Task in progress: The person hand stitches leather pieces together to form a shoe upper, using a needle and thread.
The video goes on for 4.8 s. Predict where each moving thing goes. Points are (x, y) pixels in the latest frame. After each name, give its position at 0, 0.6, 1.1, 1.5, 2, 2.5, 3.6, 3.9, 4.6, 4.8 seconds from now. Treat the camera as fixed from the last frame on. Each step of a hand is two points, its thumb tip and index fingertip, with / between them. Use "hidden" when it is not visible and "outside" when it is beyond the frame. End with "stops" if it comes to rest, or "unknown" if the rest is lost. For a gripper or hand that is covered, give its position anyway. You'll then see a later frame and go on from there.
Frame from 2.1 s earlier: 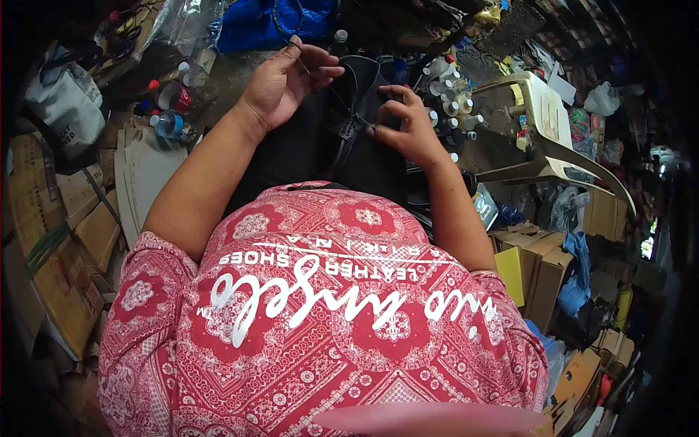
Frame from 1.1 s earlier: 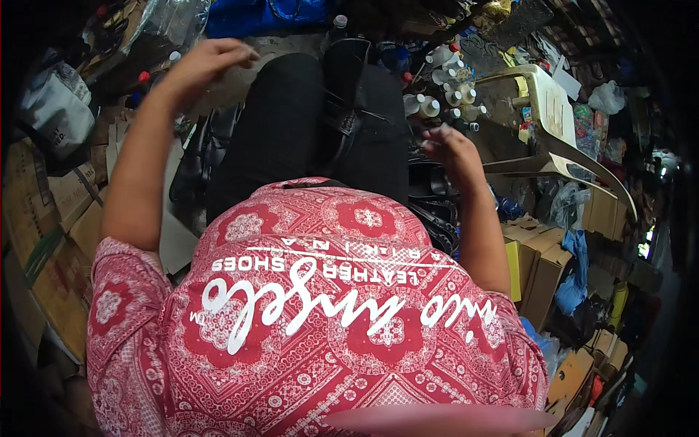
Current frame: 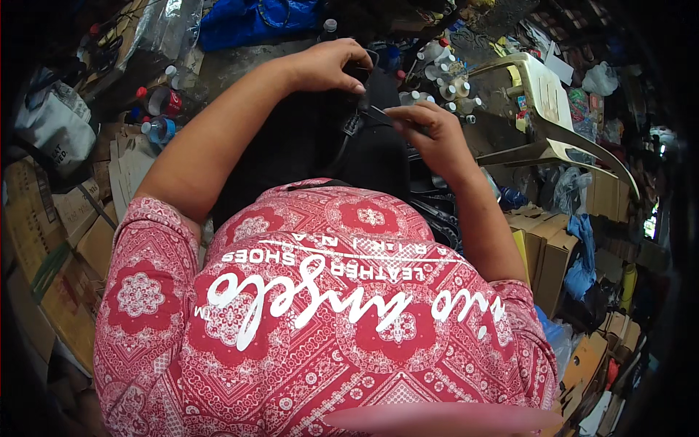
black stitching thread: (377, 123) (369, 114) (351, 101) (336, 91) (337, 88) (345, 98) (352, 102) (358, 104) (372, 108) (382, 105)
steel sewing needle: (379, 110) (366, 106) (367, 105) (363, 106) hidden hidden hidden hidden (346, 101) hidden
steel sewing needle: hidden hidden hidden hidden (346, 104) (346, 102) (346, 104) (359, 105) (387, 109) hidden
left hand: (359, 89)/(371, 66) (357, 92)/(366, 87) (355, 100)/(371, 89) (319, 70)/(339, 61) (320, 108)/(332, 101) (323, 99)/(336, 95) (333, 109)/(337, 97) (344, 112)/(344, 101) (335, 101)/(337, 93) (341, 101)/(346, 95)
right hand: (398, 129)/(393, 117) (382, 117)/(375, 106) (376, 112)/(372, 103) (378, 119)/(371, 111) (378, 128)/(367, 110) (386, 114)/(369, 103) (371, 116)/(365, 99) (366, 111)/(364, 102) (391, 125)/(394, 121) (412, 95)/(414, 92)

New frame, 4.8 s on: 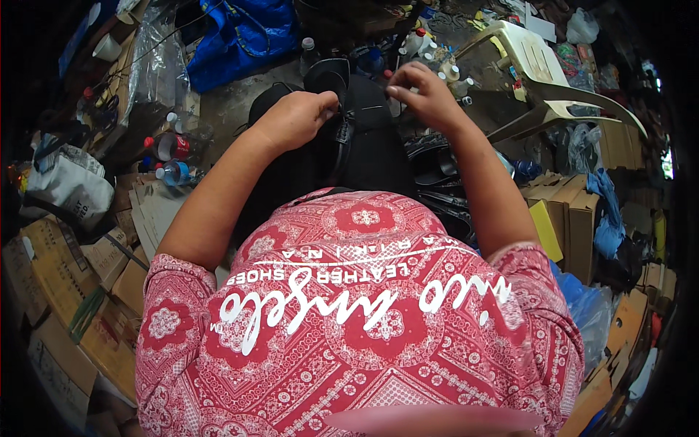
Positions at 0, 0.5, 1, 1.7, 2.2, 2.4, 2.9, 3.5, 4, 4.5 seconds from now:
black leather shoe upper: (342, 117) (337, 117) (318, 119) (333, 119) stops
black stitching thread: (369, 108) (357, 107) (343, 106) (332, 106) (291, 112) (345, 116) (314, 115) (351, 111) (335, 114) (361, 120)
left hand: (330, 114)/(333, 107) (323, 117)/(323, 112) (278, 126)/(282, 122) (312, 121)/(317, 119) (240, 102)/(245, 103) (273, 101)/(282, 102) (77, 217)/(73, 216) (310, 128)/(308, 119) (185, 147)/(187, 155) (322, 110)/(321, 77)
right hand: (394, 92)/(396, 88) (364, 112)/(361, 109) (445, 91)/(440, 93) (337, 106)/(346, 90) (343, 75)/(337, 74) (386, 89)/(359, 91) (556, 162)/(560, 162) (387, 126)/(391, 119) (448, 117)/(450, 111) (391, 99)/(385, 89)

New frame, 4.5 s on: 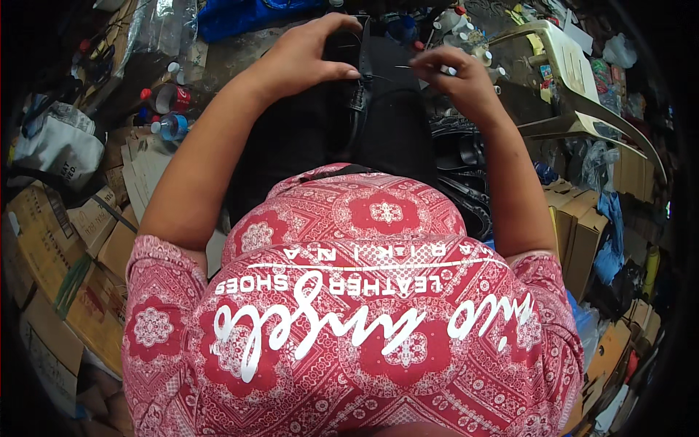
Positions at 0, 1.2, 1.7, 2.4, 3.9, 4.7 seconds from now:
black stitching thread: (388, 90) hidden hidden hidden (369, 84) (366, 80)
steel sewing needle: (404, 67) (376, 75) (374, 80) hidden hidden hidden
left hand: (346, 72)/(350, 35) (363, 76)/(364, 65) (355, 82)/(371, 72) (363, 62)/(376, 39) (248, 31)/(248, 60) (241, 34)/(264, 45)
right hand: (426, 73)/(420, 61) (393, 81)/(385, 74) (398, 88)/(386, 85) (379, 83)/(380, 77) (452, 59)/(448, 79) (454, 59)/(448, 74)

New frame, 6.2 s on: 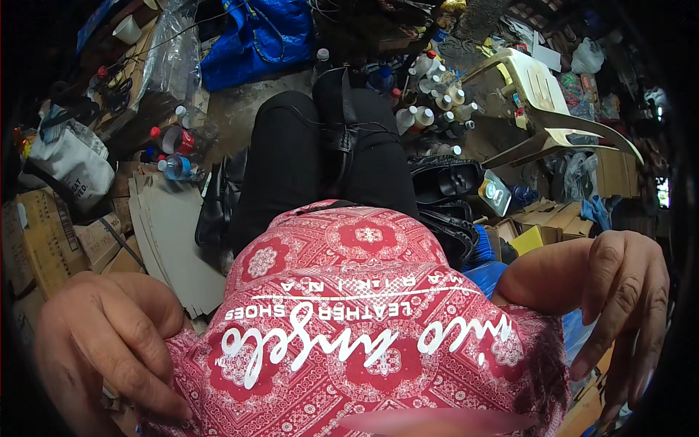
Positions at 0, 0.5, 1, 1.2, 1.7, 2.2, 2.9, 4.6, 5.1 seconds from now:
black leather shoe upper: (341, 126) (341, 126) (341, 126) (341, 126) (342, 108) (367, 120) (340, 137) (343, 127) (344, 128)
right hand: (597, 385)/(588, 379) (590, 390)/(575, 380) (585, 394)/(569, 379) (611, 310)/(597, 242) (358, 99)/(368, 69) (380, 110)/(394, 112) (354, 135)/(364, 125) (354, 119)/(366, 118) (356, 119)/(366, 111)

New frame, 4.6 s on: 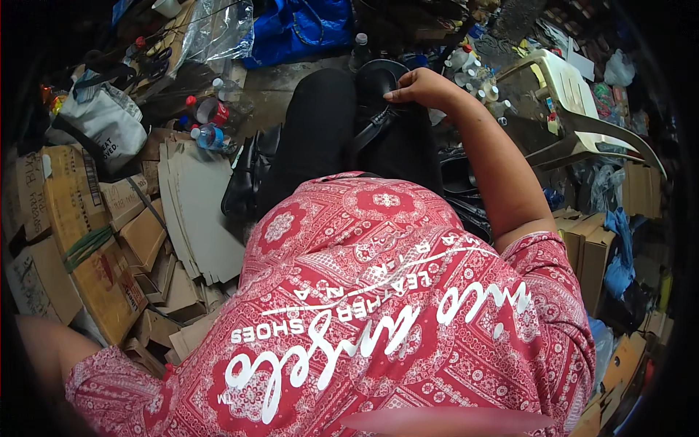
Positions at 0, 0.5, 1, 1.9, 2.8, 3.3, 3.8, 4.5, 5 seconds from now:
black stitching thread: (327, 97) (327, 97) (332, 98) (341, 99) (344, 109) (353, 99) (358, 93) (360, 102) hidden
right hand: (387, 99)/(399, 101) (389, 100)/(399, 94) (392, 116)/(403, 117) (410, 112)/(402, 105) (415, 123)/(399, 111) (405, 118)/(396, 108) (407, 135)/(391, 116) (416, 117)/(397, 109) (410, 118)/(393, 107)

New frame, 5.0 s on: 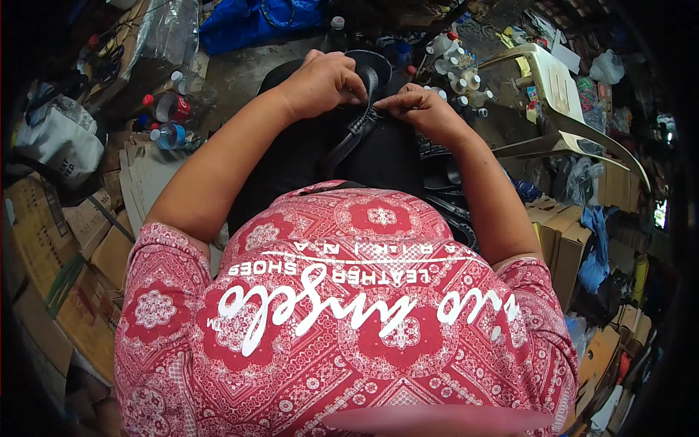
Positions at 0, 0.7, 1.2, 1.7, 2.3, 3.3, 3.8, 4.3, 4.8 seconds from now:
black stitching thread: hidden hidden (384, 108) (393, 102) (375, 107) (343, 97) (364, 100) (355, 98) hidden
steel sewing needle: hidden hidden (397, 108) (433, 88) hidden hidden hidden hidden (384, 98)
left hand: (351, 101)/(361, 99) (359, 108)/(360, 98) (344, 101)/(347, 95) (352, 100)/(356, 95) (268, 87)/(267, 88) (41, 144)/(38, 142) (317, 112)/(327, 91) (241, 84)/(241, 86) (367, 94)/(377, 77)
right hand: (395, 116)/(378, 105) (380, 111)/(381, 109) (396, 122)/(402, 118) (421, 91)/(423, 85) (425, 121)/(423, 118) (535, 206)/(537, 203) (404, 122)/(401, 108) (461, 131)/(455, 133) (401, 102)/(395, 94)

